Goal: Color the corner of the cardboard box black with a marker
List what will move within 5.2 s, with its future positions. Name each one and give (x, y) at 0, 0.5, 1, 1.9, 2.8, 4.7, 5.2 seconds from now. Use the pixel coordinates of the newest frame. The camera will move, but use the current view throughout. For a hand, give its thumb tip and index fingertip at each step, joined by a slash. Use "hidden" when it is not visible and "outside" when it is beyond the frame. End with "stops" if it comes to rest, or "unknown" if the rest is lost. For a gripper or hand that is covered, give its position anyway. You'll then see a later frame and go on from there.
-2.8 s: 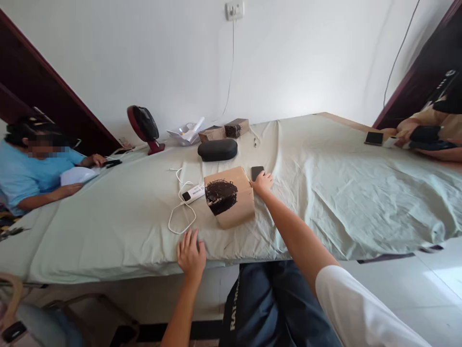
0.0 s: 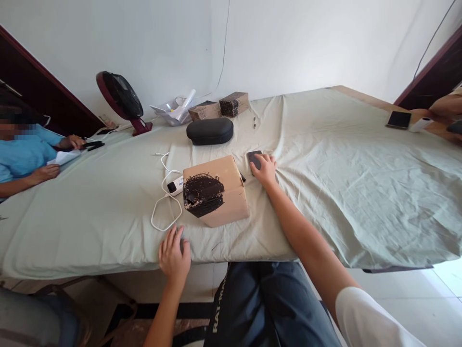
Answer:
cardboard box with blackened corner: (215, 191) (210, 193) (227, 167) (227, 168) (223, 171) (218, 175) (217, 176)
left hand: (183, 239)/(183, 228) (205, 215)/(200, 198) (212, 188)/(199, 174) (212, 187)/(203, 184) (181, 186)/(198, 177) unknown
right hand: (249, 163)/(252, 157) (239, 211)/(230, 171) (248, 189)/(265, 147) (246, 188)/(262, 148) (244, 191)/(255, 151) (242, 191)/(253, 157) (238, 196)/(247, 158)

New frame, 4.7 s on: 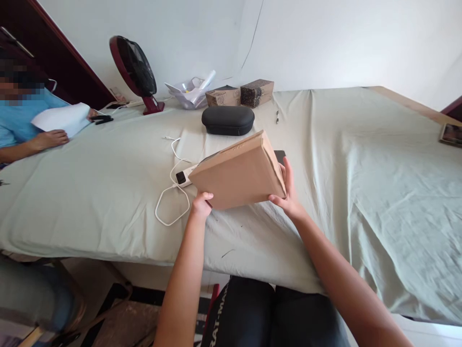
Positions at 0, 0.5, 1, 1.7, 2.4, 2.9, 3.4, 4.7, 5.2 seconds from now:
cardboard box with blackened corner: (238, 173) (235, 174) (224, 172) (226, 156) (232, 167) (215, 159) (224, 160) hidden (215, 151)
black marker: hidden hidden hidden (259, 175) (255, 165) (253, 160) (259, 155) (240, 194) (237, 190)
black marker cap: hidden hidden hidden hidden hidden (247, 152) (258, 146) (262, 168) (262, 168)
right hand: (267, 197)/(283, 157) (260, 202)/(275, 158) (257, 198)/(257, 176) (245, 207)/(238, 186) (267, 187)/(264, 164) (256, 169)/(255, 166) (257, 151)/(251, 154) (227, 180)/(228, 182) (226, 173)/(223, 177)

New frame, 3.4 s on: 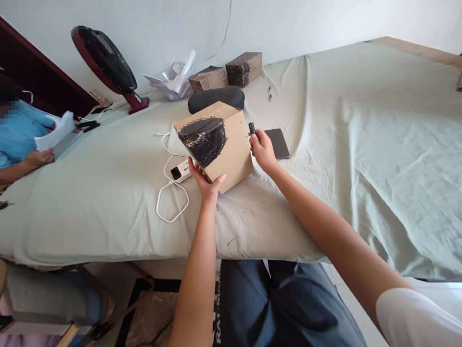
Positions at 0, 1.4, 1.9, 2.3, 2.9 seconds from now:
cardboard box with blackened corner: (215, 147) hidden (203, 138) (208, 140) (214, 140)
black marker: (253, 136) (235, 180) (230, 175) (258, 124) (275, 114)
black marker cap: (251, 126) (254, 148) stops
right hand: (250, 132)/(245, 136) (218, 166)/(219, 168) (214, 158)/(212, 164) (228, 129)/(230, 134) (247, 114)/(255, 127)

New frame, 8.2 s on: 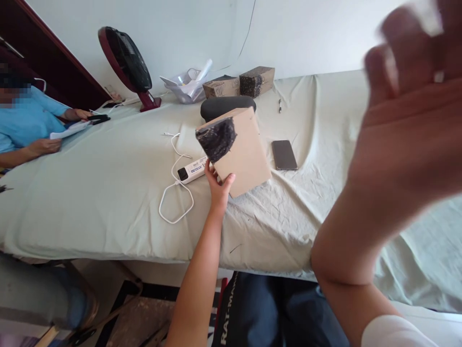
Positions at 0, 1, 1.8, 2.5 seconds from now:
cardboard box with blackened corner: (235, 150) (209, 152) (215, 153) (211, 152)
black marker: hidden (280, 156) (267, 166) (262, 158)
left hand: (233, 173)/(209, 159) (213, 171)/(198, 164) (219, 173)/(200, 164) (213, 172)/(200, 163)
right hand: outside/(394, 58) (282, 162)/(276, 158) (253, 157)/(251, 156) (261, 130)/(261, 139)

